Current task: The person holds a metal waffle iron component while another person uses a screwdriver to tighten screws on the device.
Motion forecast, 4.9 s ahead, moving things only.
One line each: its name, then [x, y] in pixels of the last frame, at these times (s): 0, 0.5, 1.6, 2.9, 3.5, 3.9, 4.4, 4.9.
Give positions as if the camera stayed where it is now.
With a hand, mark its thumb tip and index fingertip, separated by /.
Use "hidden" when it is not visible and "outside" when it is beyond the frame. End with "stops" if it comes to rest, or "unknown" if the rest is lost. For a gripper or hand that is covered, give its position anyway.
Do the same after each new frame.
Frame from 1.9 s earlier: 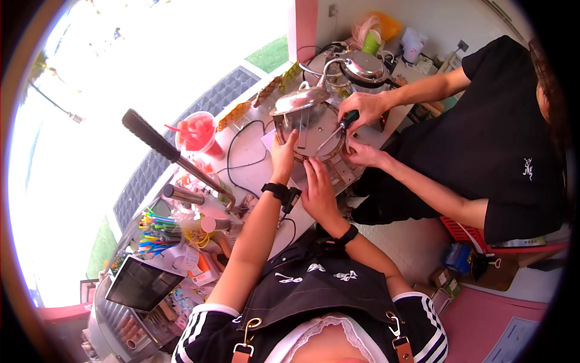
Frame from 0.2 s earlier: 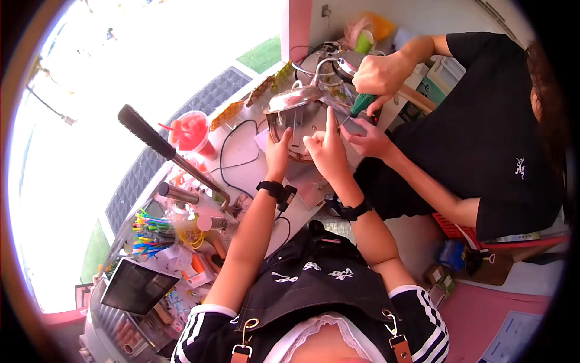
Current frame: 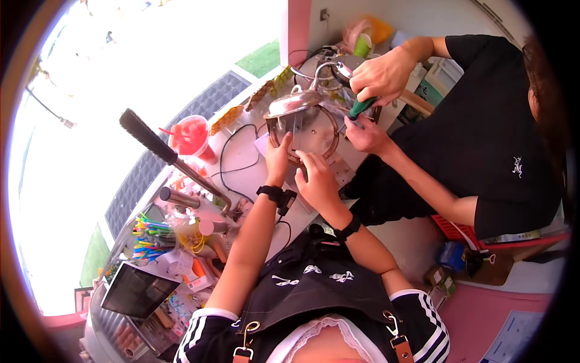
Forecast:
right hand: [300, 168]/[299, 150] [301, 185]/[298, 172] [303, 170]/[300, 151] [281, 207]/[267, 195] [304, 179]/[296, 168] [316, 186]/[311, 172] [307, 183]/[302, 169] [303, 192]/[299, 184]

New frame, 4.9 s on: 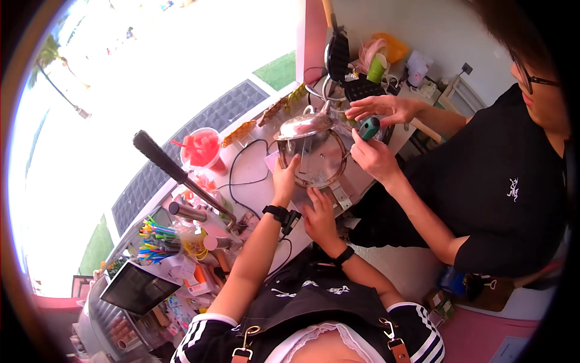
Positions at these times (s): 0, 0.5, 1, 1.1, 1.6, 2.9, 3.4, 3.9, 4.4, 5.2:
right hand: [308, 212]/[305, 204] [315, 202]/[315, 181] [312, 207]/[309, 186] [313, 206]/[310, 185] [313, 204]/[309, 186] [310, 204]/[308, 196] [306, 209]/[303, 201] [309, 206]/[307, 199] [311, 205]/[311, 202] [311, 206]/[312, 204]

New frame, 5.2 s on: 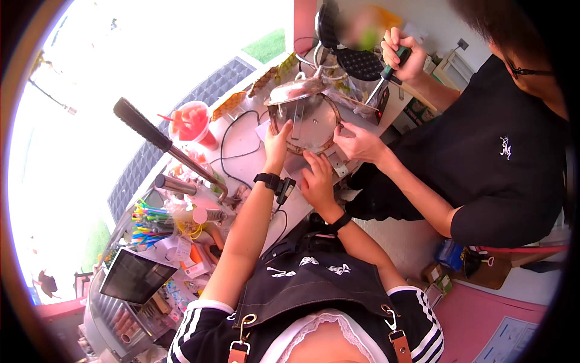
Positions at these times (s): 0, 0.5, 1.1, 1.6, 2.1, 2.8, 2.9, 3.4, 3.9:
round metal waffle iron housing: [303, 114] [299, 111] [300, 112] [297, 114] [280, 104] [280, 95] [279, 94] [291, 96] [301, 110]
left hand: [289, 119]/[283, 116] [289, 118]/[283, 116] [290, 118]/[284, 117] [288, 118]/[283, 116] [278, 113]/[268, 110] [273, 104]/[267, 104] [274, 103]/[271, 106] [275, 110]/[268, 108] [290, 118]/[287, 117]
right hand: [305, 174]/[305, 172] [305, 174]/[306, 172] [306, 174]/[307, 173] [304, 175]/[304, 173] [311, 184]/[306, 174] [343, 226]/[346, 219] [292, 217]/[293, 209] [225, 205]/[218, 195] [264, 232]/[246, 219]

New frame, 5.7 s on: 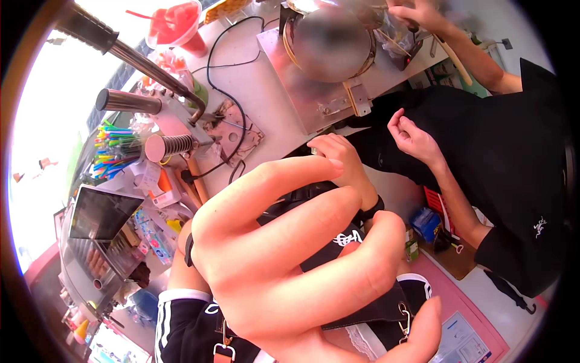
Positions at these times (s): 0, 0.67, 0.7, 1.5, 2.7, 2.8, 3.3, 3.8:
left hand: [371, 270]/[430, 296] [310, 80]/[301, 52] [309, 77]/[296, 47] [298, 50]/[275, 36] [298, 36]/[291, 33] stops
right hand: [318, 150]/[312, 143] [327, 113]/[322, 92] [327, 111]/[323, 90] [326, 109]/[321, 90] [324, 109]/[320, 101] [324, 110]/[320, 102] [322, 111]/[323, 107] unknown

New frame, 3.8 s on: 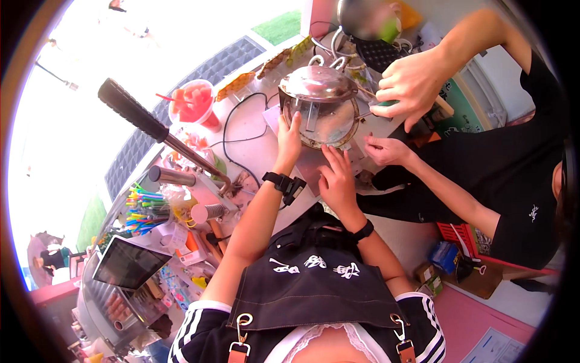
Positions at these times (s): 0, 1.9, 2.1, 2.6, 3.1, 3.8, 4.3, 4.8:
round metal waffle iron housing: [318, 104] [304, 91] [324, 92] [322, 96] stops

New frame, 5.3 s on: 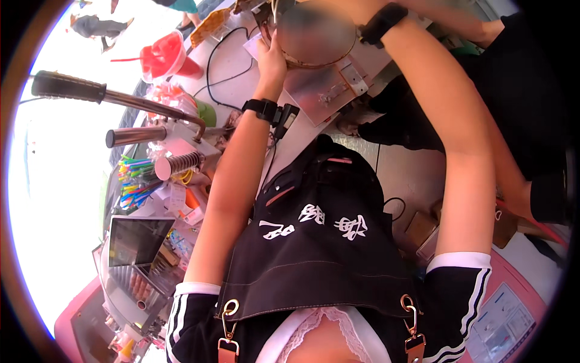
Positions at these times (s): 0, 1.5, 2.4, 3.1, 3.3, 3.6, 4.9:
round metal waffle iron housing: [314, 27] [305, 54] [310, 25] [310, 30] stops
left hand: [280, 27]/[280, 33] [277, 73]/[279, 73] [273, 43]/[276, 42] [253, 33]/[278, 30] [253, 34]/[277, 31] [255, 35]/[279, 33] [267, 40]/[276, 35]
right hand: outside [347, 45]/[338, 47] [329, 72]/[321, 69] [310, 74]/[301, 63] [306, 75]/[301, 58] [309, 71]/[300, 57] [314, 74]/[300, 66]

